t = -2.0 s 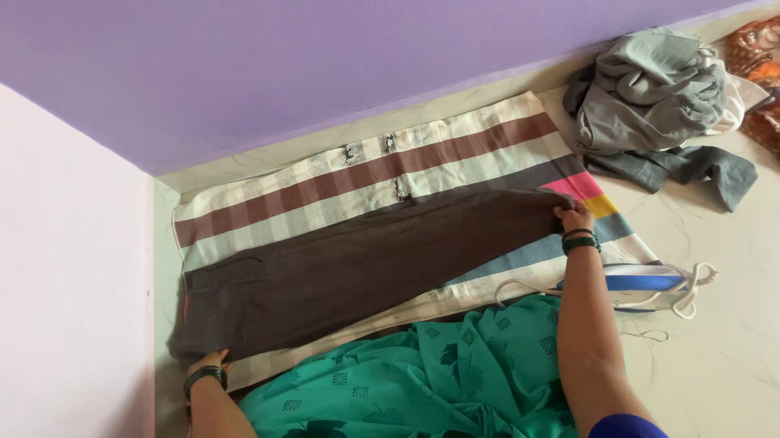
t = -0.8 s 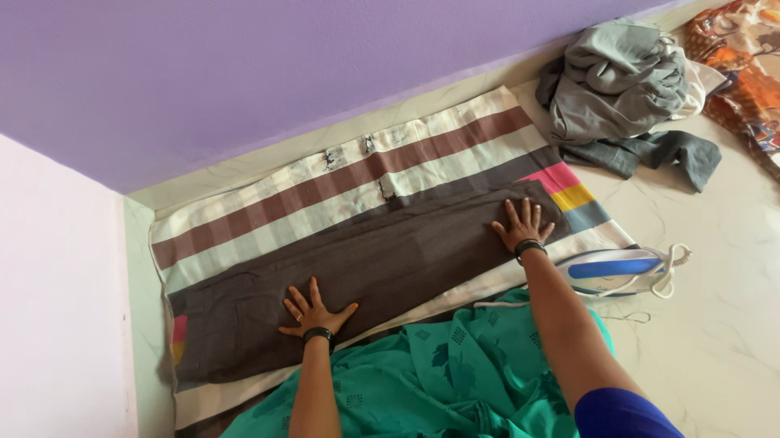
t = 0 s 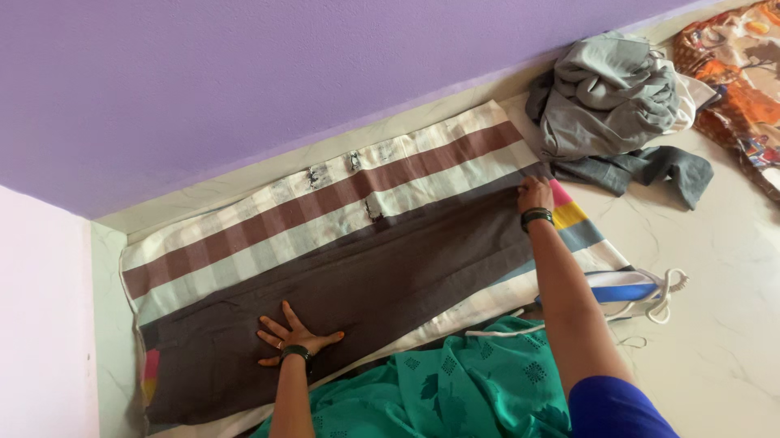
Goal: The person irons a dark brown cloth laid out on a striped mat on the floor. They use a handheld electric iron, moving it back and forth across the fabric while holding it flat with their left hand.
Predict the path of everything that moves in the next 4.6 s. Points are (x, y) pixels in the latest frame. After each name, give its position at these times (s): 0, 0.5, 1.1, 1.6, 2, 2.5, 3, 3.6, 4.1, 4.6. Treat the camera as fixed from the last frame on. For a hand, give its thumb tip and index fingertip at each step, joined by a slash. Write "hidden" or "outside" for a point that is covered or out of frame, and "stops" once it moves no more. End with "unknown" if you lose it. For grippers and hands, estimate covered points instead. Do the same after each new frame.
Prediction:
blue and white electric iron: (612, 294) (612, 294) (612, 294) (591, 280) (585, 274) (448, 250) (438, 261) (496, 226) (503, 228) (515, 241)
right hand: (517, 187)/(519, 179) (457, 239)/(458, 215) (549, 223)/(556, 215) (633, 270)/(656, 263) (600, 275)/(615, 267) (450, 254)/(468, 236) (442, 265)/(449, 253) (496, 222)/(512, 217) (501, 227)/(520, 224) (514, 232)/(534, 227)

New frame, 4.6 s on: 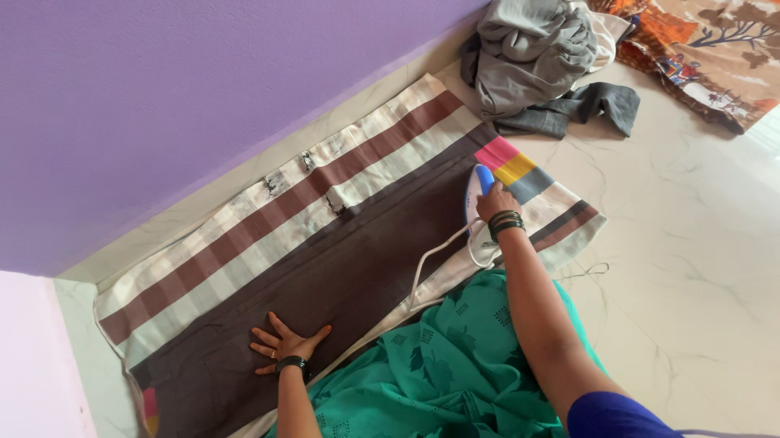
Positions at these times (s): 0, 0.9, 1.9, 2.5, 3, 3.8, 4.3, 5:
blue and white electric iron: (483, 204) (424, 228) (376, 284) (468, 192) (404, 233) (389, 242) (459, 184) (411, 213)
right hand: (479, 196)/(497, 187) (429, 228)/(433, 206) (376, 285)/(372, 261) (467, 189)/(481, 173) (410, 231)/(413, 208) (394, 236)/(396, 214) (459, 180)/(469, 162) (416, 210)/(418, 188)

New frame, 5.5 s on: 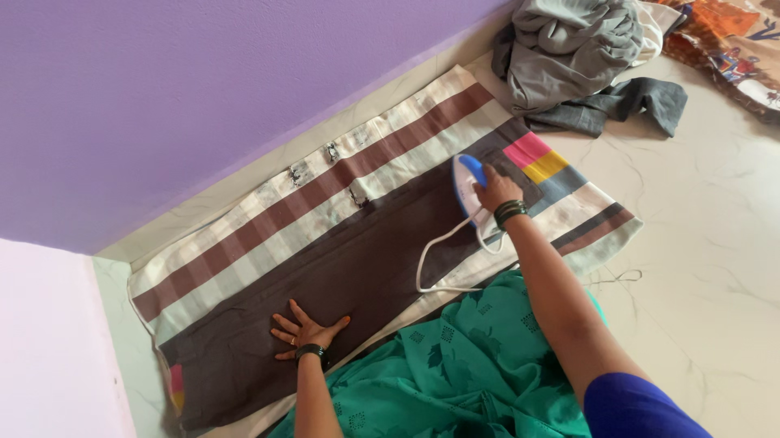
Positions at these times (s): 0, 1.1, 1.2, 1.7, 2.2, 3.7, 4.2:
blue and white electric iron: (473, 189) (464, 216) (438, 233) (439, 206) (483, 186) (412, 254) (383, 254)
right hand: (473, 186)/(483, 166) (468, 214)/(476, 193) (443, 232)/(448, 209) (444, 204)/(448, 182) (484, 181)/(495, 162) (417, 254)/(411, 230) (387, 252)/(384, 227)

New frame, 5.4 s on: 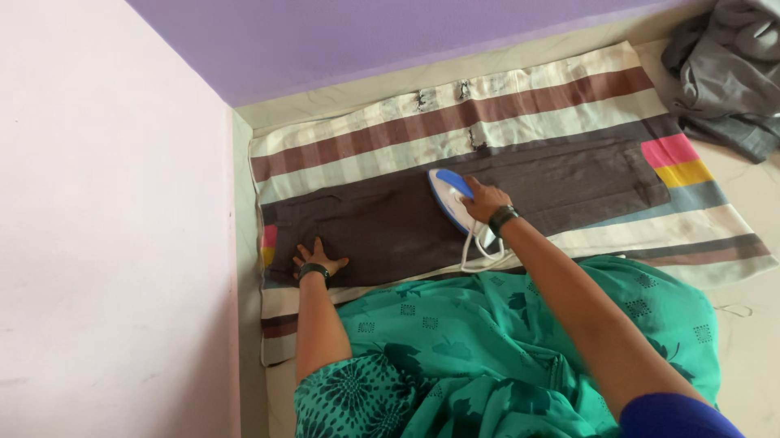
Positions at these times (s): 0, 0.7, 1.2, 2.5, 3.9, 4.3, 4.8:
blue and white electric iron: (458, 202) (427, 200) (445, 240) (412, 220) (386, 226) (387, 244) (373, 226)
right hand: (462, 199)/(466, 179) (430, 196)/(435, 174) (448, 239)/(451, 216) (415, 217)/(423, 195) (379, 224)/(388, 199) (385, 243)/(389, 218) (368, 222)/(372, 200)

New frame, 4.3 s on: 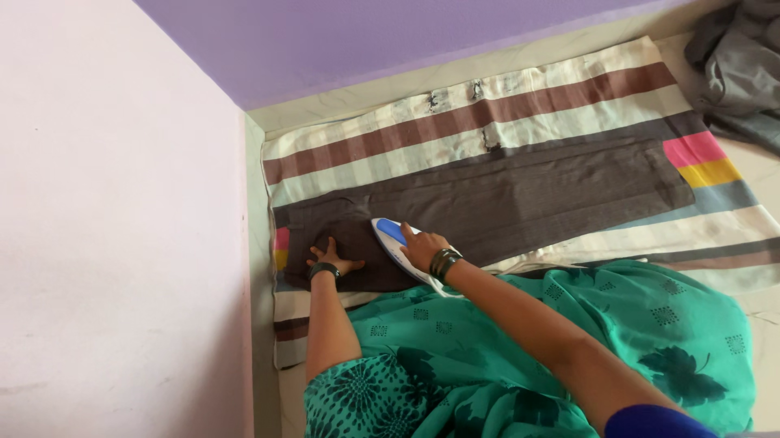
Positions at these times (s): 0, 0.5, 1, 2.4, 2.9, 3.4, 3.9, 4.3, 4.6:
blue and white electric iron: (402, 248) (388, 229) (418, 216) (375, 252) (415, 266) (355, 288) (362, 269) (333, 266) (345, 254)
left hand: (364, 264)/(329, 238) (371, 252)/(331, 233) (372, 251)/(329, 229) (344, 271)/(319, 242) (321, 278)/(302, 252) (301, 265)/(284, 271) (298, 267)/(286, 273) (300, 267)/(292, 272) (298, 269)/(286, 274)
right hand: (401, 247)/(405, 222) (384, 225)/(388, 204) (418, 214)/(422, 196) (375, 250)/(370, 231) (415, 266)/(403, 248) (356, 290)/(343, 272) (361, 271)/(355, 251) (333, 269)/(328, 245) (342, 251)/(346, 233)

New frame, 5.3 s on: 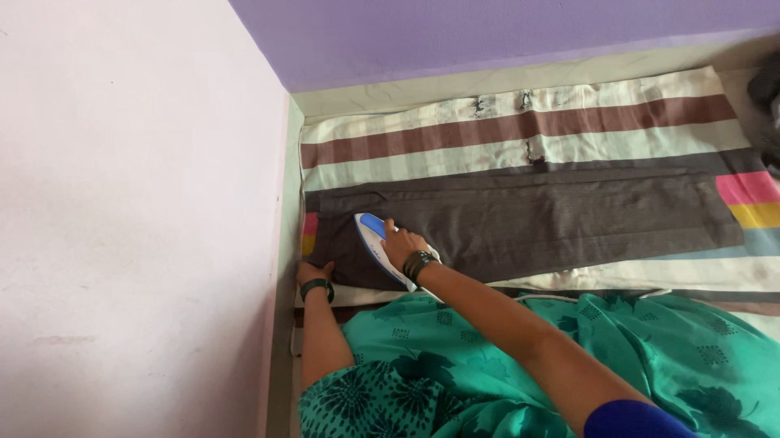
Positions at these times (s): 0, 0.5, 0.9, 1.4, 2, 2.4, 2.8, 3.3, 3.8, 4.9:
blue and white electric iron: (384, 246) (384, 234) (454, 241) (483, 240) (533, 228) (558, 219) (651, 214) (700, 210) (691, 212) outside
left hand: (335, 265)/(312, 265) (370, 264)/(345, 230) (370, 272)/(342, 230) (372, 271)/(347, 228) (380, 265)/(349, 229) (381, 265)/(350, 228) (386, 265)/(353, 227) (393, 263)/(356, 226) (394, 256)/(359, 228) (417, 263)/(395, 238)
right hand: (382, 240)/(391, 223) (381, 229)/(391, 217) (456, 239)/(467, 227) (489, 237)/(502, 225) (537, 221)/(553, 214) (562, 213)/(578, 207) (660, 209)/(682, 205) (705, 206)/(738, 193) (703, 225)/(728, 188) outside

